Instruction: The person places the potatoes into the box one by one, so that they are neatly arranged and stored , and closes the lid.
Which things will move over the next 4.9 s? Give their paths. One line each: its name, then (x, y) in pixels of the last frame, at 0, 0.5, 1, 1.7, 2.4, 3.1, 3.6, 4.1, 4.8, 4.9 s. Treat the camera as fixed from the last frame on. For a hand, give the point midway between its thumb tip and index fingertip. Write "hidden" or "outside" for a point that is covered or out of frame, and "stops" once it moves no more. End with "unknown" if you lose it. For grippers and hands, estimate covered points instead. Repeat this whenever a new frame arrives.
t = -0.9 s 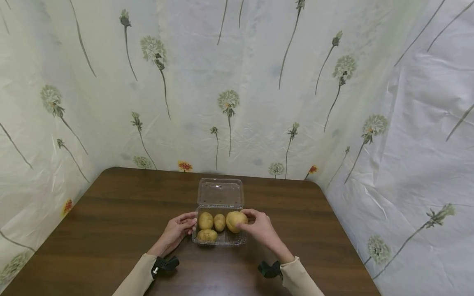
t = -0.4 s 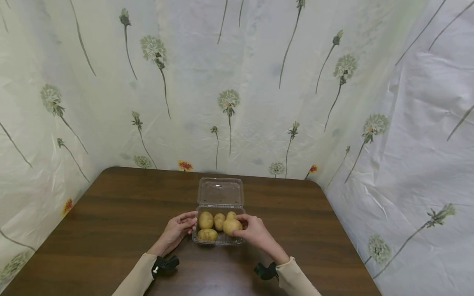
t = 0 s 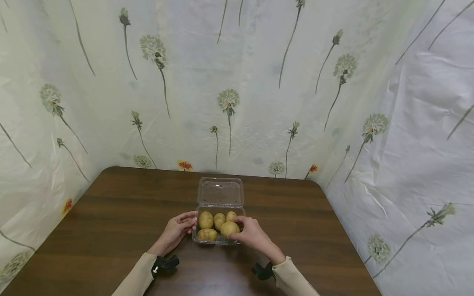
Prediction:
left hand: (207, 213) (208, 213) (208, 213) (207, 213) (207, 213) (207, 213) (208, 213) (207, 209) (204, 188) (205, 187)
right hand: (238, 225) (236, 228) (237, 227) (239, 229) (238, 226) (246, 218) (253, 214) (260, 202) (266, 186) (265, 187)

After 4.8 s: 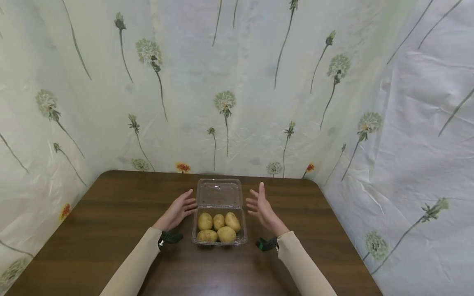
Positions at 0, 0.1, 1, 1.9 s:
clear plastic box with hinged lid: (219, 212) (219, 212) (221, 211) (220, 223)
left hand: (203, 189) (203, 189) (206, 186) (206, 204)
right hand: (264, 186) (263, 187) (257, 185) (253, 208)

